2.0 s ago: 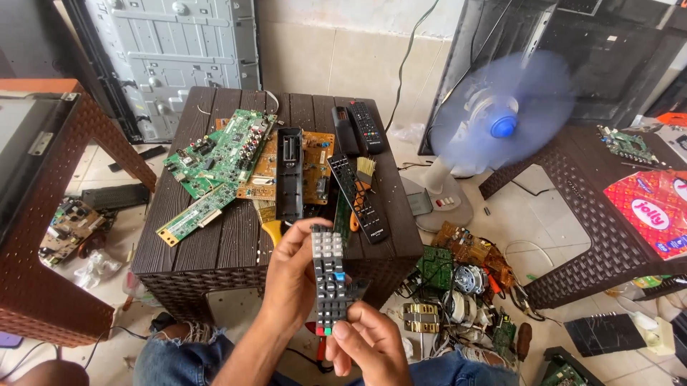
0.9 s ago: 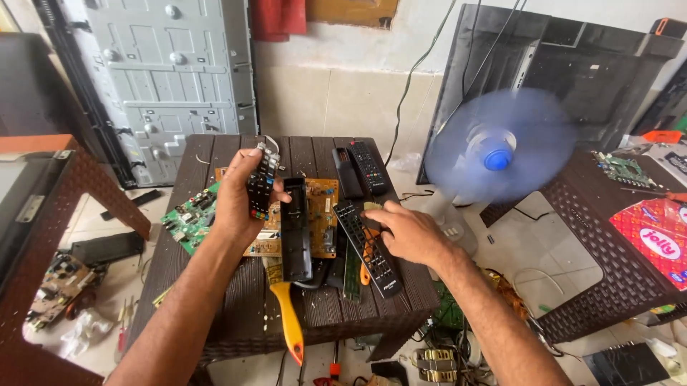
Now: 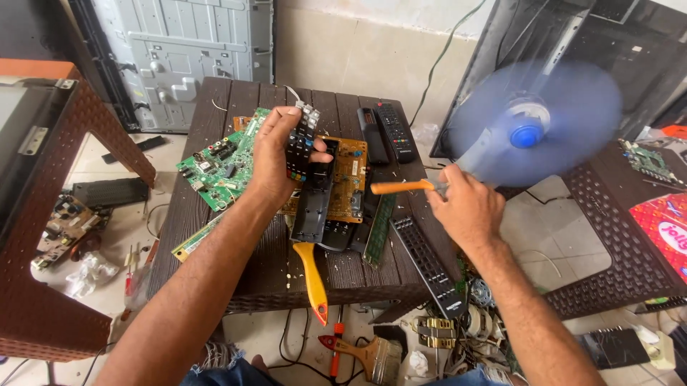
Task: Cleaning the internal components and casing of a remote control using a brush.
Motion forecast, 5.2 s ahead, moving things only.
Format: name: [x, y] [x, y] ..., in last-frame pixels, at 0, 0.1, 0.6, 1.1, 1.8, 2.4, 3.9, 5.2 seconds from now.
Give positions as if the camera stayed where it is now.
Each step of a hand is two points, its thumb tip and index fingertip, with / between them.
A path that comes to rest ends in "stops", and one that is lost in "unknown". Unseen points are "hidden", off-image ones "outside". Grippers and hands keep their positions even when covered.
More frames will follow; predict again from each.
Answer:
rubber remote keypad: [301, 146] [300, 145] [302, 145] [302, 142] [309, 142] [334, 120] [329, 124] [332, 126]
small orange-handled brush: [413, 187] [415, 177] [453, 172] [466, 250] [436, 118] [415, 113] [390, 134] [411, 128]
left hand: [294, 112]/[296, 117] [295, 112]/[296, 117] [298, 112]/[299, 122] [300, 112]/[300, 122] [306, 114]/[305, 111] [341, 117]/[335, 88] [339, 125]/[326, 111] [343, 129]/[334, 112]
right hand: [431, 193]/[444, 180] [420, 197]/[434, 193] [415, 169]/[422, 166] [443, 239]/[443, 208] [386, 114]/[380, 103] [377, 118]/[368, 102] [353, 136]/[349, 119] [367, 131]/[363, 115]

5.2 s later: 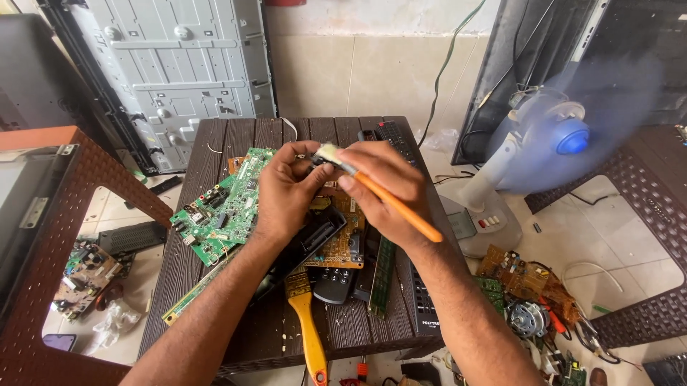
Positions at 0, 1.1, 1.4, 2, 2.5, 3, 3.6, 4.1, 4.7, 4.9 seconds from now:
rubber remote keypad: [317, 164] [316, 156] [316, 158] [312, 171] [328, 164] [329, 161] [319, 156] [317, 154] [321, 154] [315, 150]
small orange-handled brush: [379, 191] [364, 185] [372, 196] [381, 188] [362, 193] [376, 190] [388, 180] [383, 190] [361, 195] [383, 188]
left hand: [328, 166]/[318, 147] [323, 162]/[309, 142] [325, 164]/[314, 144] [315, 172]/[303, 131] [327, 183]/[312, 121] [334, 178]/[328, 143] [326, 167]/[318, 154] [321, 164]/[314, 156] [322, 166]/[315, 155] [320, 161]/[312, 150]
right hand: [346, 176]/[338, 159] [348, 168]/[339, 159] [341, 178]/[331, 158] [355, 167]/[346, 147] [334, 172]/[331, 144] [342, 163]/[341, 145] [358, 160]/[357, 151] [349, 173]/[348, 159] [330, 179]/[327, 165] [350, 166]/[347, 154]

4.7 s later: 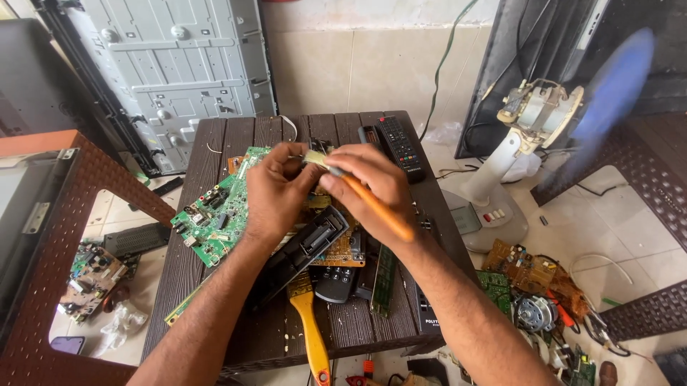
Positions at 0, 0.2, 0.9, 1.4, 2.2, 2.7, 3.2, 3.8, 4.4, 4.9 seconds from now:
rubber remote keypad: [319, 151] [313, 148] [315, 149] [315, 145] [302, 146] [313, 151] [316, 155] [312, 149] [302, 147] [311, 151]
small orange-handled brush: [360, 193] [382, 185] [361, 186] [368, 190] [367, 163] [392, 167] [384, 174] [370, 195] [378, 183] [371, 189]
left hand: [320, 163]/[313, 153] [318, 159]/[310, 147] [319, 161]/[314, 148] [314, 156]/[309, 144] [305, 154]/[298, 134] [316, 154]/[308, 155] [320, 153]/[314, 163] [305, 146]/[303, 161] [290, 137]/[294, 146] [301, 139]/[310, 143]
right hand: [328, 177]/[325, 163] [348, 163]/[344, 152] [347, 168]/[336, 156] [343, 169]/[336, 154] [323, 149]/[320, 123] [350, 144]/[350, 130] [341, 158]/[338, 149] [322, 176]/[318, 176] [336, 161]/[333, 155] [318, 176]/[322, 170]

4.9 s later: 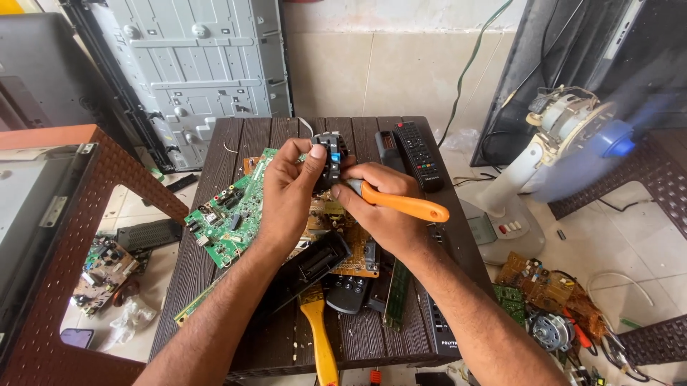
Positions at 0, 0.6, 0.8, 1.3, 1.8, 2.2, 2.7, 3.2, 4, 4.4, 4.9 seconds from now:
rubber remote keypad: [328, 159] [353, 153] [348, 153] [330, 160] [325, 155] [322, 155] stops
small orange-handled brush: [389, 200] [413, 187] [412, 192] [419, 170] [391, 194] [399, 176] [381, 189] [350, 223] [405, 174] [372, 219] [361, 223]
left hand: [318, 147]/[328, 150] [340, 175]/[340, 139] [341, 180]/[334, 127] [328, 169]/[327, 142] [316, 168]/[326, 141] [329, 169]/[332, 150] [328, 171]/[328, 148] [324, 174]/[322, 152] [325, 169]/[331, 155] [325, 175]/[329, 156] [321, 171]/[326, 151]
right hand: [335, 185]/[339, 179] [354, 172]/[356, 167] [352, 180]/[354, 174] [369, 164]/[377, 156] [338, 209]/[341, 177] [360, 167]/[373, 139] [341, 177]/[348, 155] [316, 206]/[311, 193] [383, 159]/[383, 136] [333, 209]/[321, 187] [325, 217]/[312, 202]

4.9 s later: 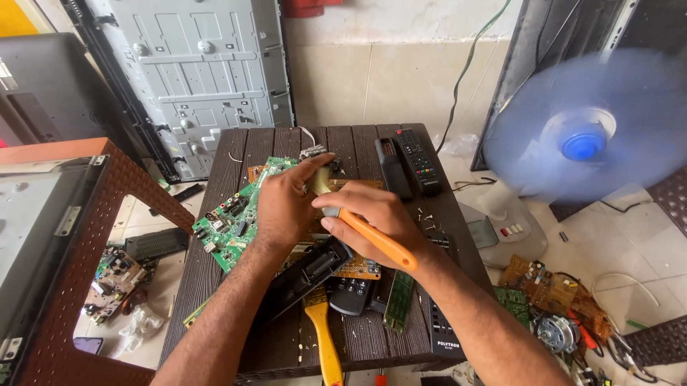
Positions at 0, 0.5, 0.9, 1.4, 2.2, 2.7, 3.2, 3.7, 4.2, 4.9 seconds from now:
rubber remote keypad: [321, 161] [332, 164] [339, 168] [335, 167] [335, 165] [326, 167] [330, 166] [341, 172] [345, 178] [332, 172]
small orange-handled brush: [361, 225] [409, 178] [388, 191] [393, 207] [401, 192] [381, 209] [380, 195] [374, 194] [386, 194] [380, 204]
left hand: [323, 177]/[327, 157] [329, 176]/[330, 149] [334, 185]/[335, 149] [323, 180]/[332, 155] [327, 179]/[332, 152] [326, 178]/[329, 154] [323, 176]/[326, 154] [339, 187]/[342, 153] [343, 187]/[341, 169] [330, 177]/[326, 166]
right hand: [327, 220]/[314, 205] [380, 162]/[391, 130] [360, 180]/[362, 148] [361, 195]/[348, 177] [380, 169]/[373, 150] [351, 190]/[343, 175] [360, 173]/[352, 157] [349, 182]/[350, 161] [360, 180]/[355, 171] [355, 188]/[357, 158]

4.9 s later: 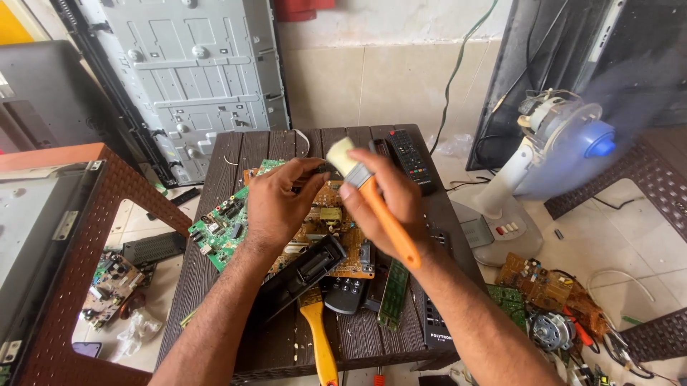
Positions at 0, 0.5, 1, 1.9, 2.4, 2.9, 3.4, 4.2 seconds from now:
rubber remote keypad: [325, 170] [327, 172] [334, 172] [346, 184] [348, 187] [319, 172] [326, 169] [320, 176]
small orange-handled brush: [372, 200] [359, 203] [368, 200] [384, 183] [385, 183] [369, 202] [367, 195] [355, 205]
left hand: [324, 175]/[319, 164] [328, 175]/[322, 166] [329, 175]/[322, 167] [348, 195]/[342, 160] [344, 194]/[340, 177] [325, 177]/[321, 163] stops
right hand: [348, 186]/[348, 155] [343, 185]/[338, 160] [349, 181]/[347, 153] [359, 162]/[370, 134] [359, 168]/[364, 137] [348, 180]/[343, 163] [351, 176]/[345, 160] [336, 193]/[333, 165]

